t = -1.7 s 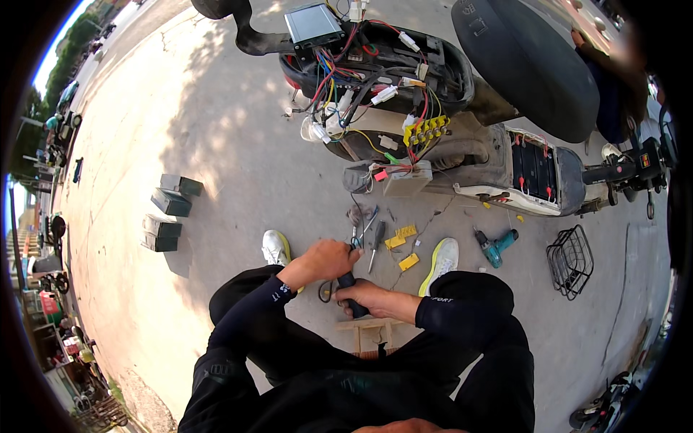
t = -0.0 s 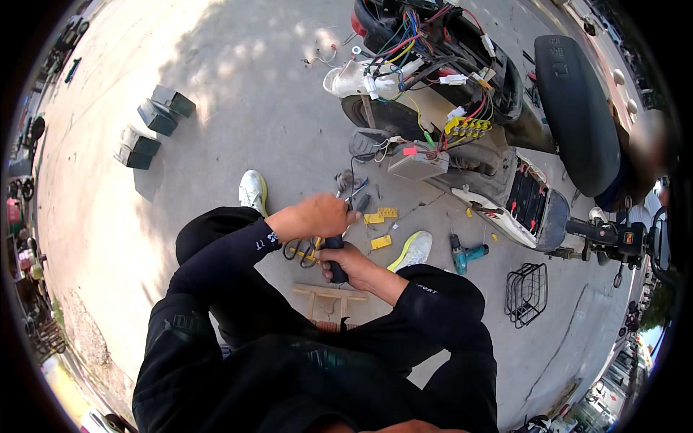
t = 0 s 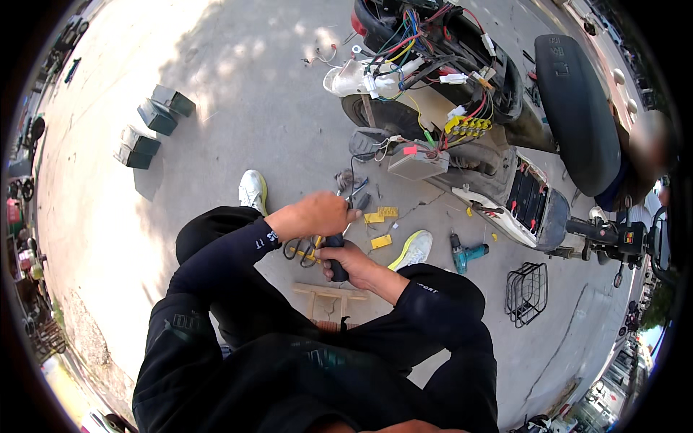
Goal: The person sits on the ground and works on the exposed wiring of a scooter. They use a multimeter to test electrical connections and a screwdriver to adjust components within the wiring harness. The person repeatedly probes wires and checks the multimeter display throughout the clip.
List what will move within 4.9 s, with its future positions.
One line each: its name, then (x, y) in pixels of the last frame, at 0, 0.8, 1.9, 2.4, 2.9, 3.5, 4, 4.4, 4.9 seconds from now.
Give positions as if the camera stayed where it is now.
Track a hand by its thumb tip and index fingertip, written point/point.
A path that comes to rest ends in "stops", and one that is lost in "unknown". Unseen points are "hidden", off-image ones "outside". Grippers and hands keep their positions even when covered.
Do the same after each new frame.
black throttle grip with cable: (337, 253) (380, 188) (335, 243) (329, 215) (339, 206) stops
left hand: (359, 214)/(332, 221) (353, 147)/(360, 175) (340, 277)/(344, 261) (358, 218)/(353, 220) (360, 179)/(360, 181) stops
right hand: (317, 253)/(320, 252) (413, 194)/(396, 182) (324, 285)/(321, 274) (321, 242)/(323, 229) (335, 223)/(340, 211) (338, 227)/(344, 218) (334, 227)/(342, 222) stops

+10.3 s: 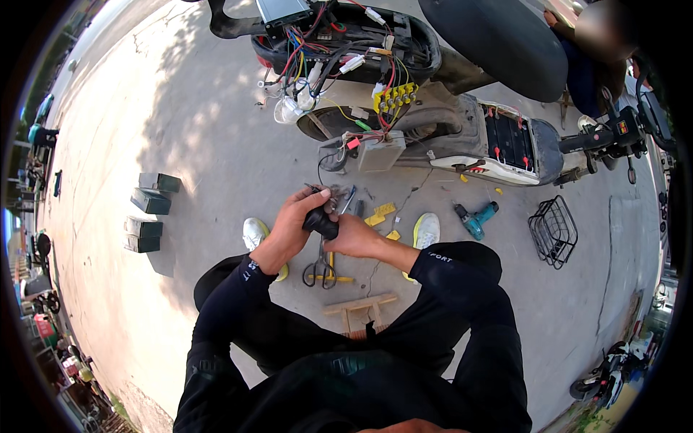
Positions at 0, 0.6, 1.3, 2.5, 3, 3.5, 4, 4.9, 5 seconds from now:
black throttle grip with cable: (323, 224) (320, 224) (322, 224) (316, 223) (318, 224) (326, 224) (334, 219) (339, 215) (339, 215)
left hand: (326, 191)/(327, 194) (324, 190)/(326, 193) (325, 192)/(327, 195) (320, 190)/(323, 192) (321, 190)/(324, 193) (327, 191)/(331, 194) (334, 189)/(336, 192) (340, 186)/(345, 189) (340, 186)/(345, 189)

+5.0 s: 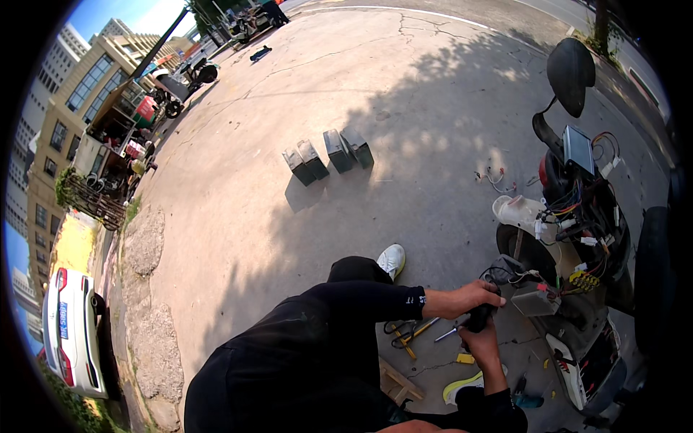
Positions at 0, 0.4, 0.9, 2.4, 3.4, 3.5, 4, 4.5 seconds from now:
black throttle grip with cable: (480, 316) (479, 316) (480, 316) (477, 317) (465, 308) (466, 306) (466, 306) (469, 311)
left hand: (505, 301)/(501, 304) (503, 300)/(500, 303) (505, 301)/(500, 304) (503, 300)/(498, 302) (494, 293)/(493, 296) stops

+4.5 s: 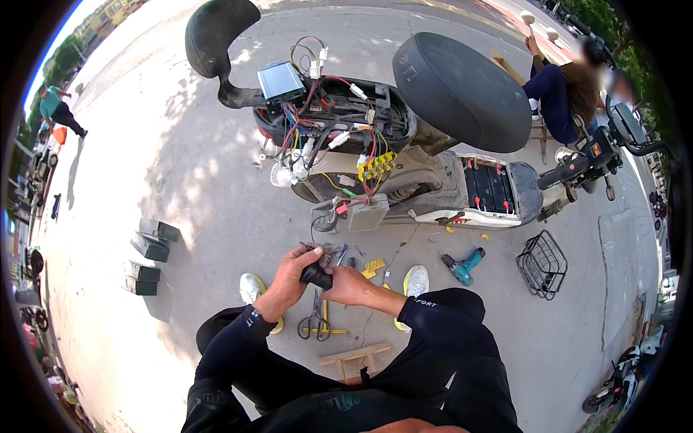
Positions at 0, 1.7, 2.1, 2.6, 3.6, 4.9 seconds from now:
black throttle grip with cable: (318, 277) (316, 277) (316, 278) (319, 278) (349, 258) (358, 251)
left hand: (318, 250)/(320, 252) (315, 249)/(320, 251) (316, 249)/(319, 252) (318, 249)/(322, 251) (349, 233)/(348, 224) (362, 222)/(364, 224)
right hand: (326, 294)/(330, 284) (326, 295)/(329, 285) (326, 295)/(329, 285) (327, 296)/(331, 286) (367, 207)/(367, 214) (367, 217)/(366, 220)

